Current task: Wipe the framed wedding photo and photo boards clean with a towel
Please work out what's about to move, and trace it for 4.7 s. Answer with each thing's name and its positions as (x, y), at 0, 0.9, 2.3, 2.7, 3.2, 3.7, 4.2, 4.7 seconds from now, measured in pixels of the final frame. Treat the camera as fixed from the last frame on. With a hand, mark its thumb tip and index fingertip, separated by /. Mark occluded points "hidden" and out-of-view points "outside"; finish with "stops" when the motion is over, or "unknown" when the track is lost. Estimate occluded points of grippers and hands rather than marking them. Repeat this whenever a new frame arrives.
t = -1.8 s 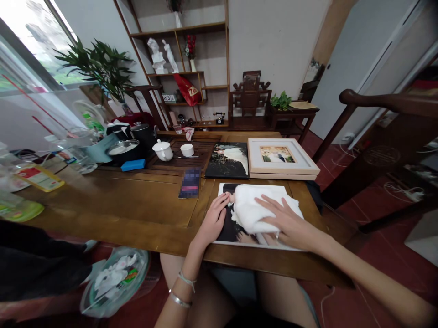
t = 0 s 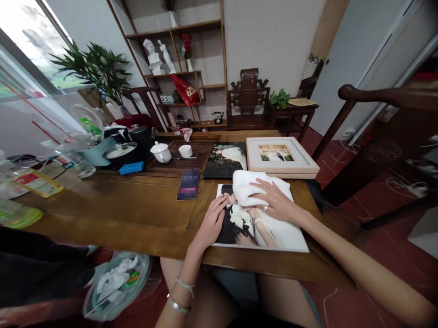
white towel: (259, 190) (260, 207) (253, 190) (248, 189) (261, 235) (259, 194) (260, 208) (257, 225)
white wedding portrait photo board: (259, 218) (258, 216) (257, 218) (257, 218) (257, 199) (258, 218) (257, 219) (256, 195)
right hand: (263, 203)/(247, 198) (255, 230)/(242, 219) (242, 203)/(231, 197) (235, 195)/(226, 192) (268, 264)/(244, 259) (257, 210)/(243, 205) (263, 229)/(246, 223) (263, 254)/(241, 246)

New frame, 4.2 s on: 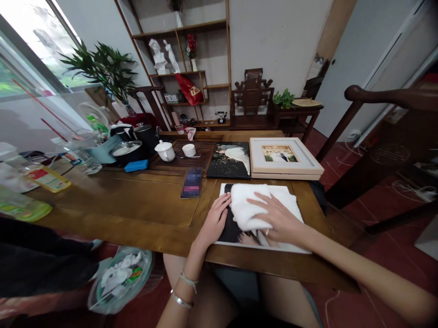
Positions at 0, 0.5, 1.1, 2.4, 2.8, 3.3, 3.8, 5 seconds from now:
white towel: (263, 208) (260, 225) (264, 191) (257, 223) (261, 222) (260, 196) (258, 233) (265, 194)
white wedding portrait photo board: (260, 219) (260, 195) (261, 217) (261, 195) (261, 192) (260, 220) (259, 199) (260, 200)
right hand: (266, 229)/(249, 223) (266, 254)/(244, 246) (268, 207)/(259, 200) (253, 251)/(248, 238) (245, 246)/(245, 244) (249, 212)/(245, 205) (257, 261)/(246, 252) (265, 206)/(258, 203)

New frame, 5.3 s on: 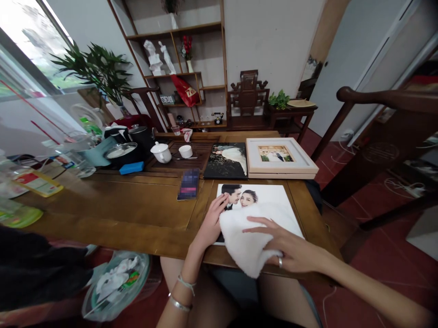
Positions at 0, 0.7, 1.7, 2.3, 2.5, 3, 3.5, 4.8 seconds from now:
white towel: (257, 237) (252, 229) (251, 233) (239, 191) (255, 192) (240, 192) (256, 197) (258, 191)
white wedding portrait photo board: (257, 200) (257, 199) (256, 201) (256, 217) stops
right hand: (264, 258)/(252, 255) (263, 245)/(252, 246) (260, 252)/(251, 250) (231, 192)/(222, 186) (249, 197)/(242, 191) (231, 197)/(224, 192) (253, 214)/(245, 209) (258, 204)/(244, 201)

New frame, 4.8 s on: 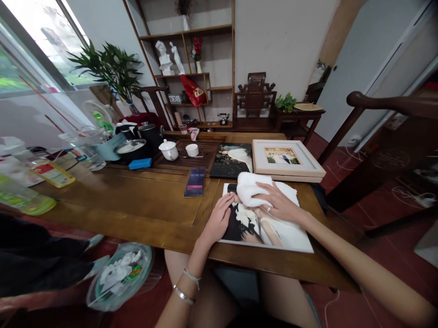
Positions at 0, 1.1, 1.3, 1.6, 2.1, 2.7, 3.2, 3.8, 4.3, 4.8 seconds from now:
white towel: (264, 191) (262, 245) (263, 216) (271, 193) (267, 208) (262, 232) (268, 198) (273, 200) (268, 215) (264, 209)
white wedding portrait photo board: (263, 217) (262, 205) (263, 215) (263, 217) (263, 219) (262, 200) (263, 219) stops
right hand: (264, 205)/(250, 201) (269, 268)/(254, 267) (268, 237)/(256, 233) (270, 203)/(260, 198) (275, 226)/(257, 224) (278, 251)/(259, 251) (273, 213)/(264, 211) (274, 216)/(265, 209) (277, 240)/(266, 235) (262, 231)/(253, 226)

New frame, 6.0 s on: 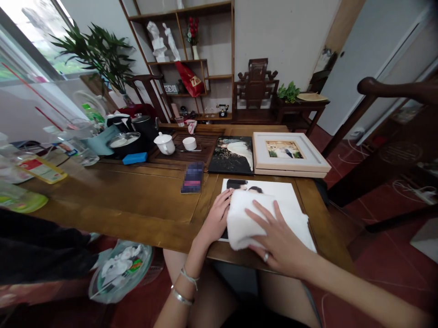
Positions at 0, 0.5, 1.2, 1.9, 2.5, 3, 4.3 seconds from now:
white towel: (264, 219) (266, 214) (267, 213) (268, 204) (269, 199) (267, 231) (270, 190)
white wedding portrait photo board: (264, 190) (263, 188) (264, 187) (264, 218) (264, 219) (264, 195) (264, 213)
right hand: (253, 247)/(246, 242) (259, 236)/(242, 235) (257, 237)/(241, 234) (260, 225)/(250, 220) (261, 221)/(251, 214) (263, 261)/(254, 256) (265, 202)/(256, 197)

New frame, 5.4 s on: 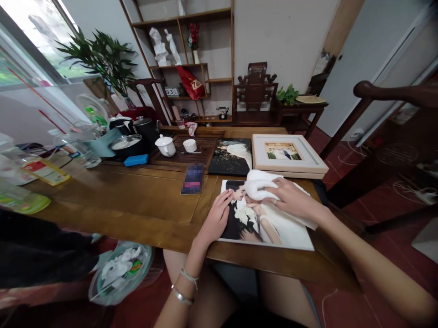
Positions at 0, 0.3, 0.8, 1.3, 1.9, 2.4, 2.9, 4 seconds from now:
white towel: (274, 190) (263, 196) (265, 194) (262, 234) (270, 219) (250, 206) (276, 195) (369, 191)
white wedding portrait photo board: (262, 214) (263, 218) (263, 218) (261, 198) (261, 195) (259, 213) (259, 214) (281, 191)
left hand: (229, 205)/(238, 194) (230, 206)/(237, 195) (229, 205)/(237, 194) (231, 207)/(238, 194) (227, 204)/(232, 190) (215, 195)/(215, 188) (224, 200)/(222, 191) (237, 217)/(226, 204)
right hand: (266, 198)/(257, 192) (252, 218)/(242, 211) (254, 210)/(244, 205) (255, 265)/(248, 261) (264, 240)/(254, 235) (233, 227)/(225, 222) (261, 210)/(255, 205) (310, 208)/(328, 202)

